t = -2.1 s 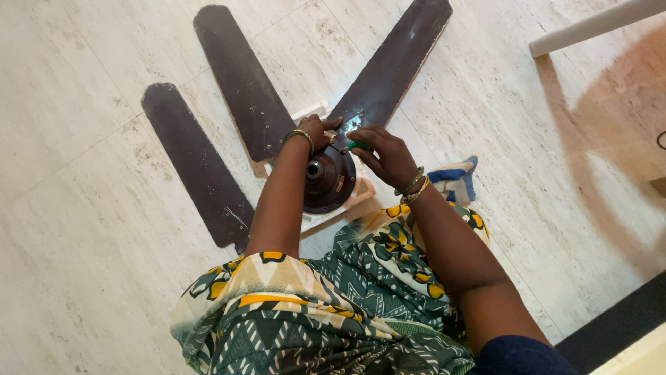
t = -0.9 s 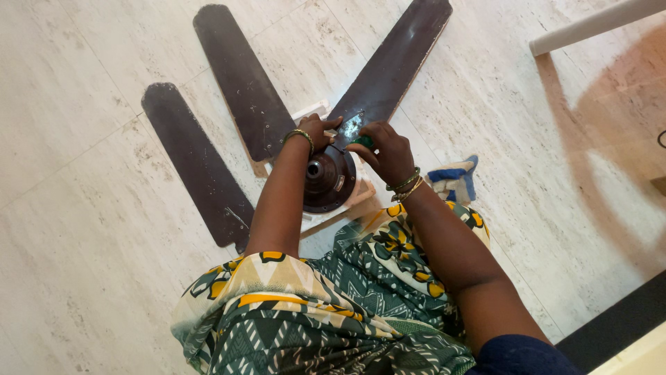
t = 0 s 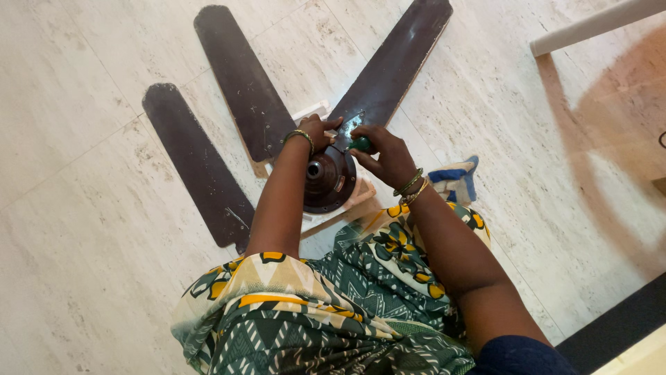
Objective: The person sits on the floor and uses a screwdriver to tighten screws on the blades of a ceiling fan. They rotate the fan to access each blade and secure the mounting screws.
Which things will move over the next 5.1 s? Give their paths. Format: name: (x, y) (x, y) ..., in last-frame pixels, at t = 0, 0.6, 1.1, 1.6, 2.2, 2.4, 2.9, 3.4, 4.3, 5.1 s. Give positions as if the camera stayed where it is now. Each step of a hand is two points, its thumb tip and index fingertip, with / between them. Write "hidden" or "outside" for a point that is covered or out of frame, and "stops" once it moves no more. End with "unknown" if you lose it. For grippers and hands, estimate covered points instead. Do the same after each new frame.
left hand: (332, 142)/(342, 119) (333, 142)/(342, 119) (333, 143)/(342, 120) (340, 155)/(343, 121) (340, 154)/(343, 119) (340, 154)/(342, 119) (339, 154)/(343, 119) (328, 135)/(342, 119) (330, 138)/(336, 119) (353, 145)/(352, 127)
right hand: (350, 154)/(355, 133) (353, 154)/(355, 136) (352, 153)/(356, 136) (352, 153)/(356, 135) (352, 153)/(355, 136) (356, 152)/(358, 136) (355, 151)/(356, 134) (358, 146)/(353, 123) (353, 147)/(351, 124) (349, 149)/(360, 116)

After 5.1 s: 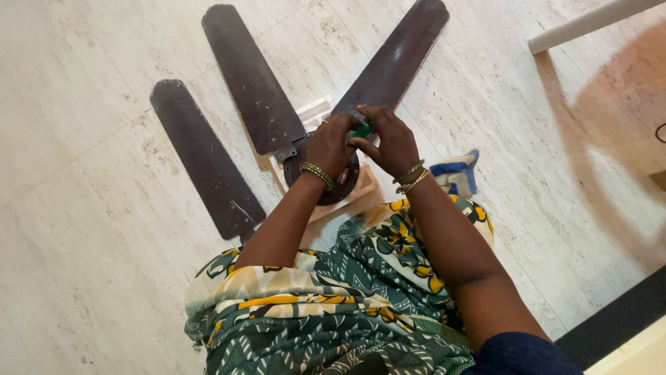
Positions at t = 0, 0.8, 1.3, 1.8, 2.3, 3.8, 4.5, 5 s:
green-handled screwdriver: (359, 131) (359, 132) (356, 134) (359, 129) (353, 131) (348, 130) stops
dark brown fan blade: (394, 65) (395, 67) (395, 64) (396, 62) (397, 62) (378, 62) (386, 67) (393, 66)
left hand: (355, 140)/(354, 122) (360, 141)/(350, 128) (357, 141)/(349, 132) (354, 139)/(353, 127) (357, 141)/(347, 129) (354, 140)/(344, 129) stops
right hand: (351, 142)/(362, 110) (352, 139)/(361, 120) (360, 139)/(355, 122) (355, 136)/(364, 117) (371, 121)/(375, 105) (379, 115)/(377, 110) (381, 121)/(381, 119) (383, 123)/(388, 120)

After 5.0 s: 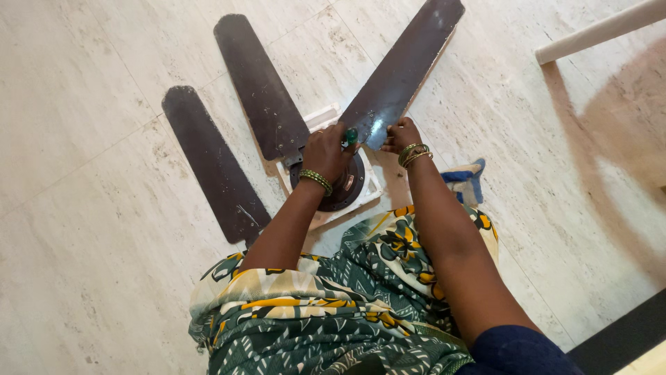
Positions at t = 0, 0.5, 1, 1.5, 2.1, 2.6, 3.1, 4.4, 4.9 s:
green-handled screwdriver: (349, 138) (351, 136) (354, 138) (353, 140) (293, 147) (299, 148) stops
left hand: (358, 145)/(344, 137) (357, 144)/(346, 135) (364, 146)/(349, 136) (362, 145)/(349, 133) (307, 143)/(289, 144) (313, 143)/(296, 144) stops
right hand: (388, 127)/(393, 125) (387, 128)/(393, 127) (382, 119)/(392, 112) (361, 125)/(362, 122) (357, 148)/(360, 143) (363, 149)/(357, 142) (366, 148)/(368, 144) stops

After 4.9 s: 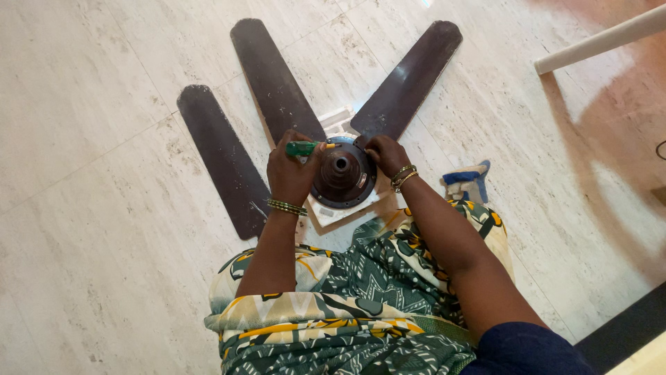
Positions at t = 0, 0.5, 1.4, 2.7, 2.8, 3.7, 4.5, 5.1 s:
green-handled screwdriver: (309, 148) (314, 147) (387, 150) (383, 133) (383, 134) (367, 140) stops
left hand: (325, 142)/(307, 144) (328, 143)/(313, 140) (366, 156)/(375, 143) (340, 141)/(345, 147) (340, 141)/(345, 147) (364, 146)/(359, 128) (362, 145)/(360, 134) (361, 145)/(358, 141)
right hand: (368, 151)/(369, 147) (368, 150)/(365, 139) (380, 157)/(388, 136) (372, 136)/(395, 118) (371, 138)/(394, 119) (366, 149)/(366, 120) (368, 147)/(371, 120) (368, 146)/(367, 127)

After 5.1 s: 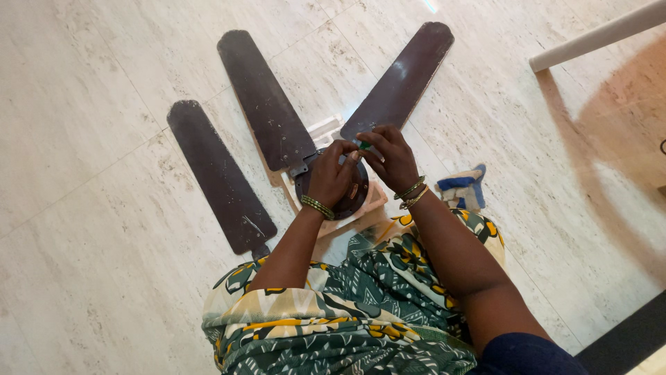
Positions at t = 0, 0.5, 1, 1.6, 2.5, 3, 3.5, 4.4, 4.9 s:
left hand: (356, 153)/(353, 149) (353, 152)/(354, 142) (354, 152)/(356, 147) (353, 153)/(356, 146) (353, 152)/(360, 140) (354, 153)/(360, 139) (351, 153)/(356, 139) stops

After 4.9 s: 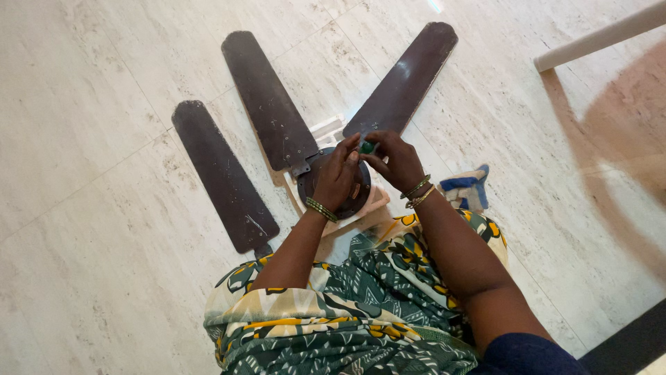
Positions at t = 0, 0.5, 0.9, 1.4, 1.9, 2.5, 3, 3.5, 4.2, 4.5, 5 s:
green-handled screwdriver: (366, 148) (366, 149) (367, 150) (366, 148) (370, 147) (345, 151) (316, 140) stops
left hand: (354, 154)/(357, 135) (354, 154)/(356, 136) (355, 155)/(357, 136) (355, 155)/(358, 137) (357, 156)/(359, 137) (354, 157)/(356, 140) (329, 146)/(330, 129) stops
right hand: (364, 157)/(368, 134) (362, 159)/(367, 134) (364, 159)/(364, 135) (367, 155)/(365, 132) (368, 153)/(370, 134) (402, 145)/(405, 135) (405, 178)/(405, 171) (362, 151)/(361, 148) (358, 151)/(360, 147) (358, 150)/(360, 148) (362, 155)/(356, 149)

